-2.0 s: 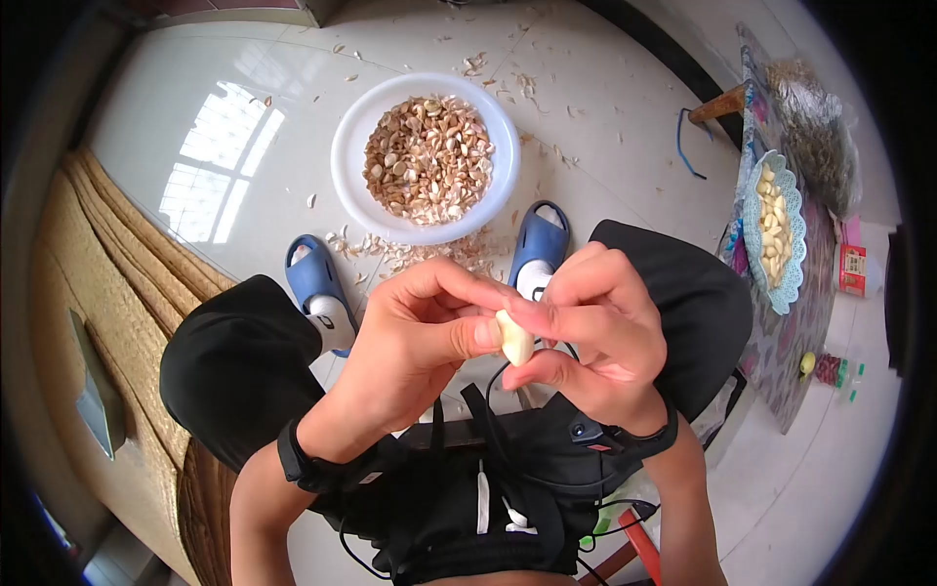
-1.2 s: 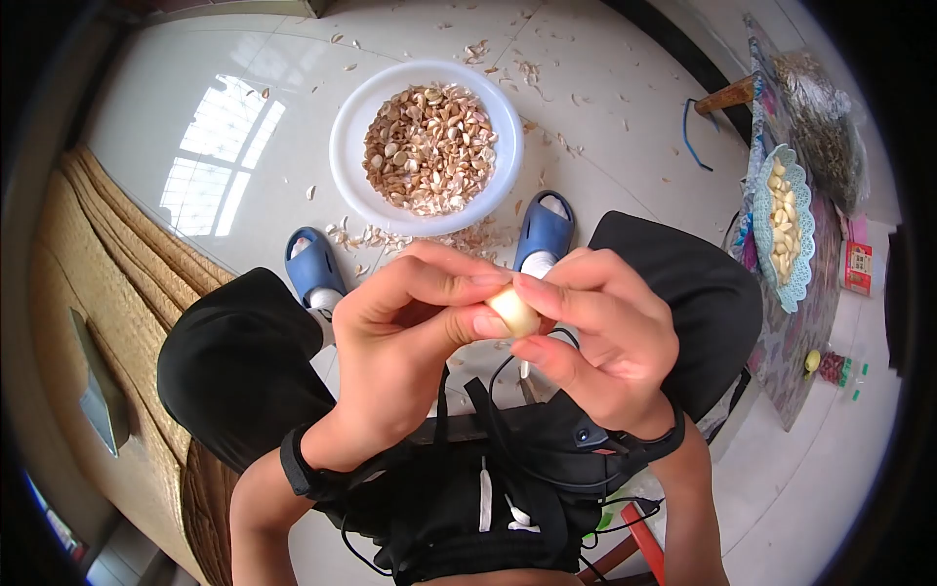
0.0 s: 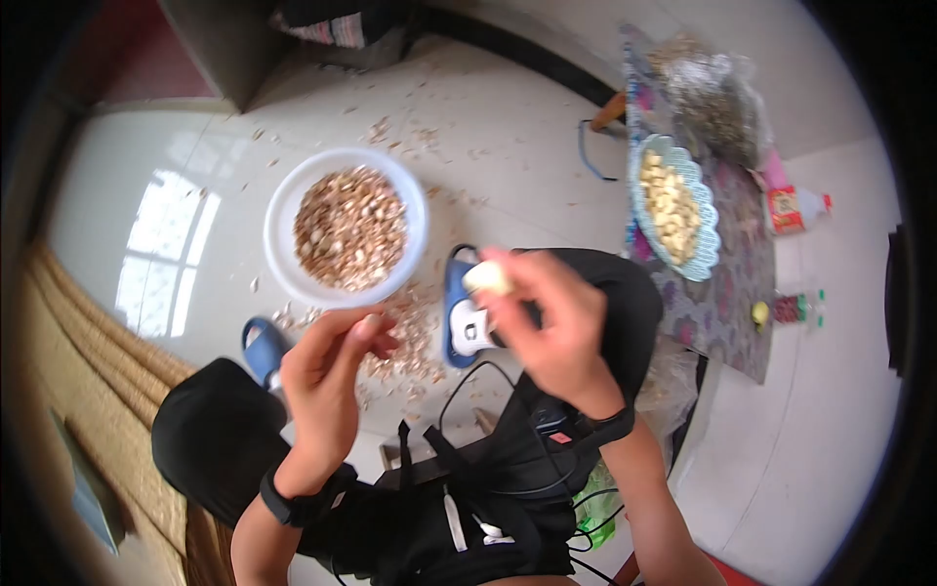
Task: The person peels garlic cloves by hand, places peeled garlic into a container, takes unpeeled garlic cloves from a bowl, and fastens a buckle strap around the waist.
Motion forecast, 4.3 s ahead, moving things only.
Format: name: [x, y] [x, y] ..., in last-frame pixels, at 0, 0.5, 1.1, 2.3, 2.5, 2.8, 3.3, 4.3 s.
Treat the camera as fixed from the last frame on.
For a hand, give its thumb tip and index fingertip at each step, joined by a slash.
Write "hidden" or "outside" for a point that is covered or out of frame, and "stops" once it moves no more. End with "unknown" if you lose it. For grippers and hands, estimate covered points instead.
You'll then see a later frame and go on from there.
slender garlic clove: hidden hidden hidden [269, 298] [307, 335] [347, 337] [355, 345] hidden
left hand: [371, 327]/[384, 318] [418, 402]/[401, 409] [341, 457]/[339, 437] [265, 317]/[259, 295] [290, 342]/[296, 320] [333, 328]/[344, 318] [344, 337]/[350, 333] [350, 330]/[364, 328]
right hand: [498, 289]/[505, 254] [567, 254]/[590, 273] [347, 254]/[350, 254] [299, 303]/[291, 285] [338, 345]/[328, 337] [367, 343]/[366, 354] [375, 357]/[373, 353] [389, 366]/[386, 355]

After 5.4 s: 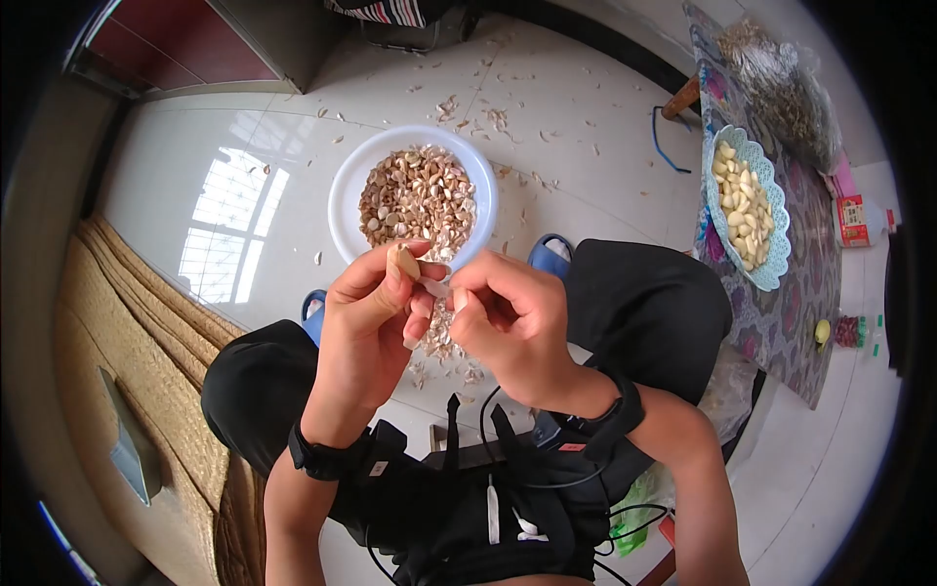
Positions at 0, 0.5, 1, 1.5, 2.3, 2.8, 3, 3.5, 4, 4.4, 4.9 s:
slender garlic clove: [406, 264] [359, 290] [415, 297] [359, 282] [411, 295] [426, 295] [418, 285] [365, 263] [419, 289] [422, 287] [424, 279]
left hand: [391, 264]/[421, 242] [348, 295]/[365, 271] [408, 306]/[415, 292] [349, 279]/[370, 263] [406, 307]/[413, 278] [413, 298]/[424, 279] [396, 280]/[420, 263] [347, 267]/[372, 243] [403, 298]/[410, 275] [396, 301]/[407, 275] [408, 285]/[423, 278]
right hand: [456, 305]/[468, 306] [418, 317]/[427, 305] [433, 304]/[440, 304] [443, 313]/[458, 318] [426, 305]/[424, 306] [433, 302]/[436, 301] [435, 300]/[441, 297] [446, 316]/[452, 297] [436, 290]/[431, 281] [433, 291]/[429, 282] [439, 290]/[440, 279]

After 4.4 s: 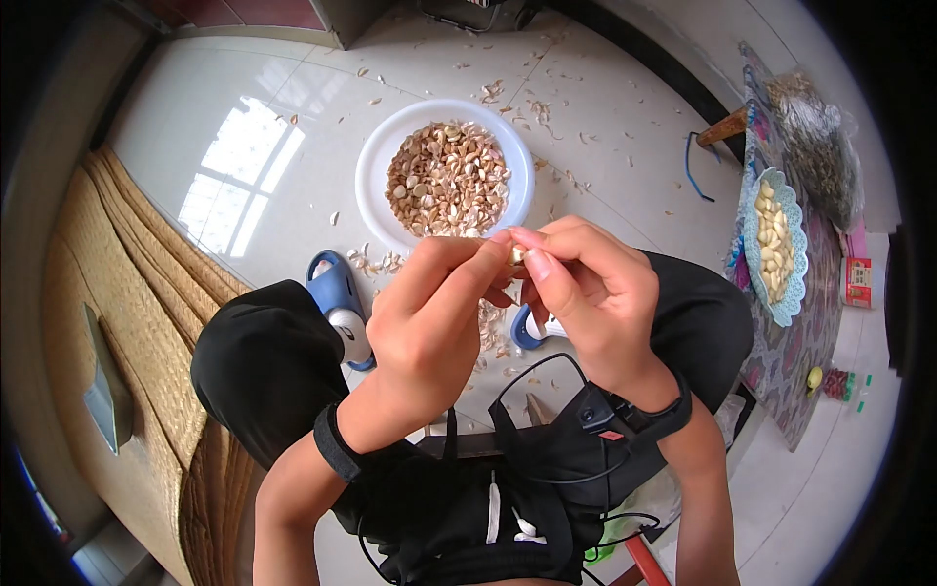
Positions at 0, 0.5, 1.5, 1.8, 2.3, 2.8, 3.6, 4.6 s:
slender garlic clove: [517, 255] [512, 248] [497, 269] [491, 266] [449, 228] [502, 261] [506, 293] [500, 301]
left hand: [477, 266]/[505, 237] [492, 250]/[507, 246] [455, 270]/[484, 254] [468, 263]/[476, 249] [424, 227]/[443, 207] [472, 246]/[490, 253] [465, 300]/[481, 283] [481, 291]/[482, 302]
right hand: [530, 261]/[525, 250] [526, 262]/[530, 250] [518, 268]/[517, 272] [520, 268]/[524, 271] [520, 275]/[530, 266] [515, 270]/[517, 242] [524, 307]/[518, 295] [532, 299]/[530, 294]

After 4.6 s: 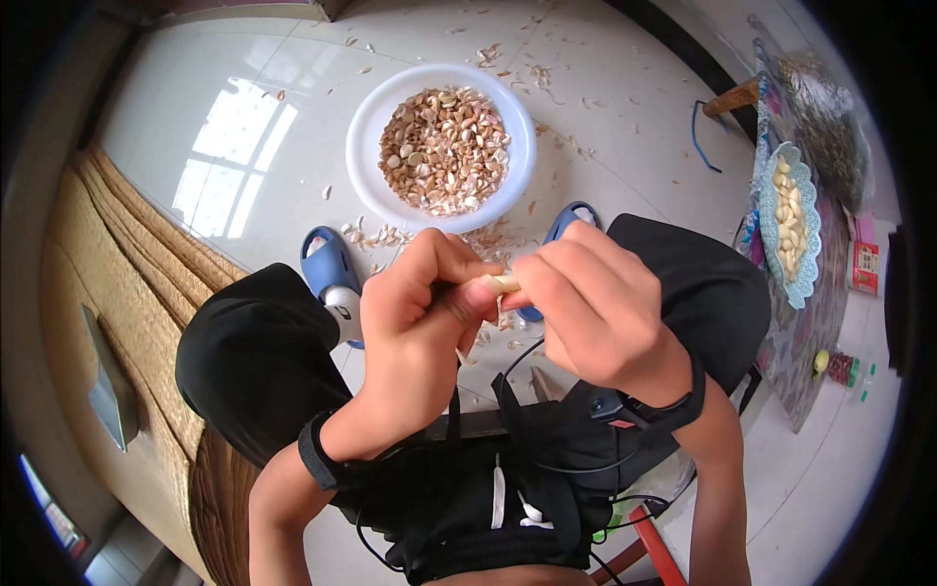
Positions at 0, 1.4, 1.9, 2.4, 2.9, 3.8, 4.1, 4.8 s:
slender garlic clove: [504, 284] [523, 255] [521, 225] [458, 213] [479, 227] hidden hidden hidden
left hand: [482, 273]/[483, 286] [497, 250]/[516, 228] [506, 234]/[532, 213] [432, 203]/[456, 181] [485, 255]/[477, 182] [512, 306]/[537, 298] [494, 344]/[513, 330] [362, 332]/[383, 284]
right hand: [540, 280]/[539, 275] [563, 251]/[551, 258] [548, 241]/[549, 244] [560, 253]/[568, 239] [527, 245]/[521, 212] [830, 220]/[825, 212] [751, 179]/[732, 151] [429, 156]/[428, 151]

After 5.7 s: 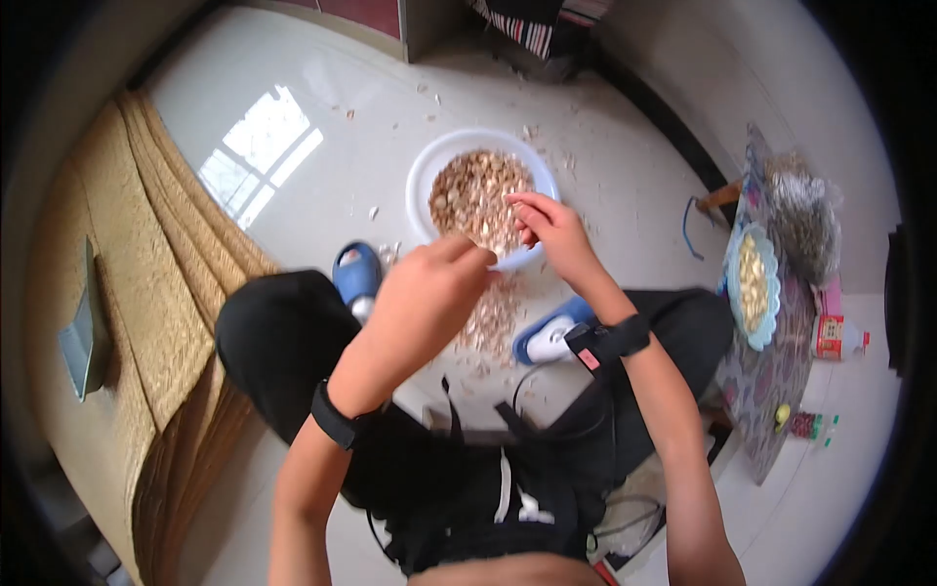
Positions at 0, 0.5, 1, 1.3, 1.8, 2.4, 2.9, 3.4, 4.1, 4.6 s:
left hand: [484, 278]/[490, 262] [395, 565]/[403, 563] [409, 557]/[405, 538] [413, 579]/[419, 582] [415, 557]/[421, 556] [409, 570]/[391, 555] [429, 576]/[409, 562] [418, 570]/[407, 564] [412, 558]/[407, 555] [410, 555]/[393, 566]
right hand: [522, 211]/[510, 204] [612, 534]/[609, 540] [607, 515]/[603, 520] [605, 528]/[602, 535] [601, 521]/[595, 527] [594, 501]/[592, 509] [616, 544]/[610, 550] [623, 532]/[618, 535] [624, 537]/[617, 542] [615, 526]/[611, 535]

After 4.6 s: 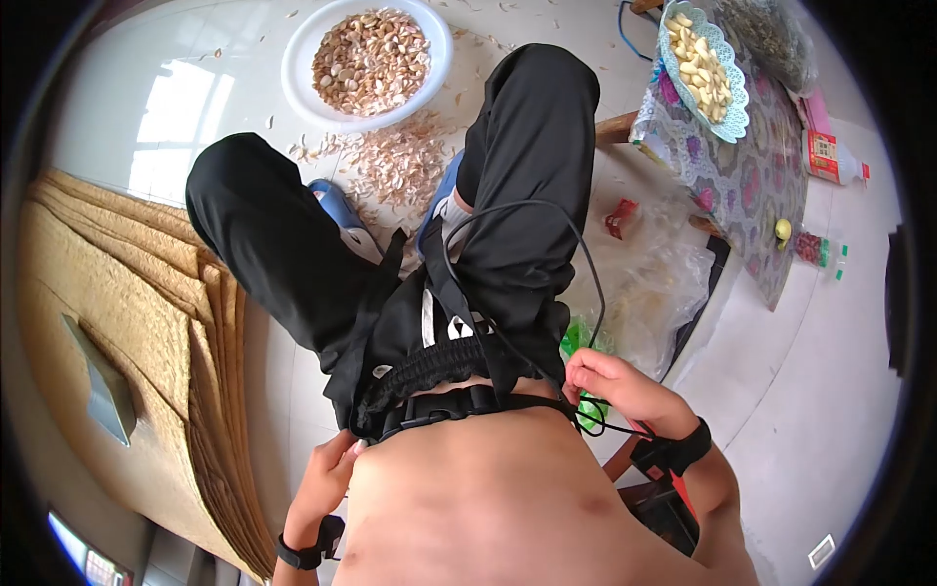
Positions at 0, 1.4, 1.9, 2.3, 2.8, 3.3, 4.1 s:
left hand: [362, 442]/[354, 458] [404, 424]/[400, 392] [404, 409]/[408, 369] [486, 398]/[466, 354] [539, 389]/[532, 357] [560, 397]/[567, 360] [544, 427]/[560, 370]
right hand: [574, 374]/[573, 387] [528, 365]/[529, 374] [527, 338]/[527, 342] [538, 343]/[535, 355] [560, 337]/[551, 356] [572, 351]/[570, 352] [576, 369]/[574, 371]

